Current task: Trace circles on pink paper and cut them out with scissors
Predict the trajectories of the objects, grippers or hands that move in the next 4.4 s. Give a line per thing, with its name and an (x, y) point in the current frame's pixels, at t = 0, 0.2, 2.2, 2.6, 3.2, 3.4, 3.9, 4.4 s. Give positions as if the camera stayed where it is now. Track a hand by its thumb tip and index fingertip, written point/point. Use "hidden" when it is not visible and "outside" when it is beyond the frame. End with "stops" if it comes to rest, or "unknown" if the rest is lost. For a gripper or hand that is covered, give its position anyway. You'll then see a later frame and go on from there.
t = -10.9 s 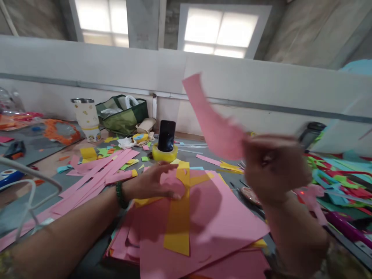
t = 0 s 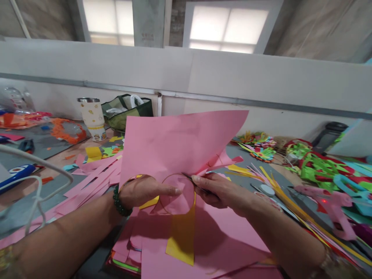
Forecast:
pink paper sheet with traced circles: (177, 151) (177, 151) (187, 161) (194, 173) (196, 174) (196, 171) (199, 171) (202, 175)
pink paper circle: (177, 195) (177, 195) (172, 183) (174, 190) (175, 191) (175, 191) (175, 193) (178, 198)
small dark scissors: (195, 181) (195, 181) (210, 182) (203, 184) (206, 184) (204, 186) (202, 187) (201, 188)
left hand: (181, 188)/(155, 211) (181, 190)/(153, 213) (181, 178)/(177, 179) (176, 184)/(167, 186) (180, 187)/(165, 190) (181, 187)/(166, 192) (181, 188)/(168, 193) (185, 195)/(187, 191)
right hand: (190, 176)/(210, 194) (191, 176)/(208, 193) (214, 177)/(205, 201) (200, 173)/(201, 191) (204, 172)/(203, 192) (204, 175)/(203, 195) (197, 177)/(201, 195) (195, 181)/(196, 197)

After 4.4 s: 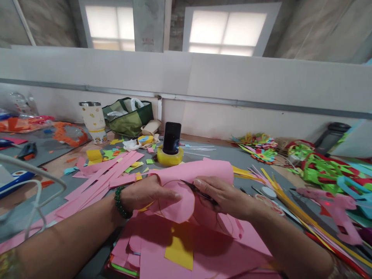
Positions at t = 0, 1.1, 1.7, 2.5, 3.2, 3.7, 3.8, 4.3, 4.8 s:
pink paper sheet with traced circles: (201, 178) (189, 180) (191, 184) (192, 208) (194, 205) (194, 202) (195, 204) (193, 208) (193, 211)
pink paper circle: (177, 201) (173, 212) (173, 219) (169, 228) (173, 202) (172, 208) (172, 210) (170, 214) (170, 213)
small dark scissors: (199, 191) (194, 197) (190, 200) (185, 204) (191, 190) (190, 193) (189, 194) (187, 198) (186, 197)
left hand: (183, 198)/(186, 194) (183, 203)/(189, 195) (183, 210)/(187, 207) (181, 222)/(179, 214) (178, 193)/(170, 185) (177, 197)/(166, 188) (178, 199)/(166, 189) (177, 205)/(164, 194) (178, 203)/(166, 195)
right hand: (193, 184)/(195, 200) (188, 186)/(201, 204) (186, 189)/(199, 208) (181, 196)/(196, 214) (186, 180)/(198, 197) (185, 185)/(196, 200) (184, 185)/(194, 202) (182, 190)/(191, 205) (182, 189)/(195, 204)

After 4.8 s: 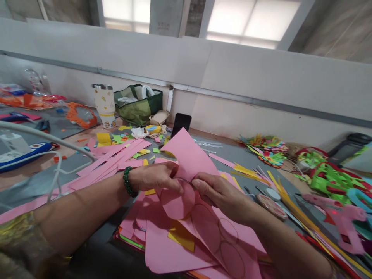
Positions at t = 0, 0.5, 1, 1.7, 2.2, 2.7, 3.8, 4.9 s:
pink paper sheet with traced circles: (201, 200) (202, 195) (201, 195) (203, 198) (204, 200) (218, 206) (202, 200) (204, 199)
pink paper circle: (178, 199) (179, 189) (178, 192) (178, 195) (177, 195) (192, 169) (183, 175) (182, 178)
small dark scissors: (195, 187) (199, 180) (196, 182) (195, 183) (195, 179) (216, 164) (205, 176) (204, 176)
left hand: (186, 191)/(175, 182) (189, 180)/(176, 171) (184, 182)/(175, 174) (182, 186)/(176, 176) (187, 187)/(185, 178) (193, 163)/(196, 161) (194, 168)/(195, 173) (194, 172)/(195, 179)
right hand: (192, 178)/(202, 194) (197, 172)/(204, 188) (194, 175)/(200, 190) (193, 178)/(198, 191) (197, 173)/(199, 186) (196, 169)/(205, 175) (200, 166)/(205, 183) (201, 167)/(204, 184)

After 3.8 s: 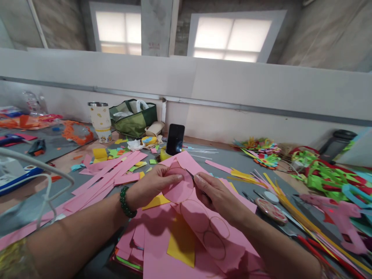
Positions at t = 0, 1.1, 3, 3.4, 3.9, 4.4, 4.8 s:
pink paper circle: (178, 185) (176, 189) hidden (173, 198) (176, 192) (174, 195) (174, 198)
small dark scissors: (198, 184) (197, 184) (192, 188) (190, 189) (192, 185) (189, 186) (189, 187)
right hand: (193, 175)/(199, 191) (193, 176)/(199, 193) (188, 181)/(196, 196) (186, 182)/(193, 197) (189, 180)/(195, 195) (187, 182)/(193, 197) (186, 184)/(194, 197)

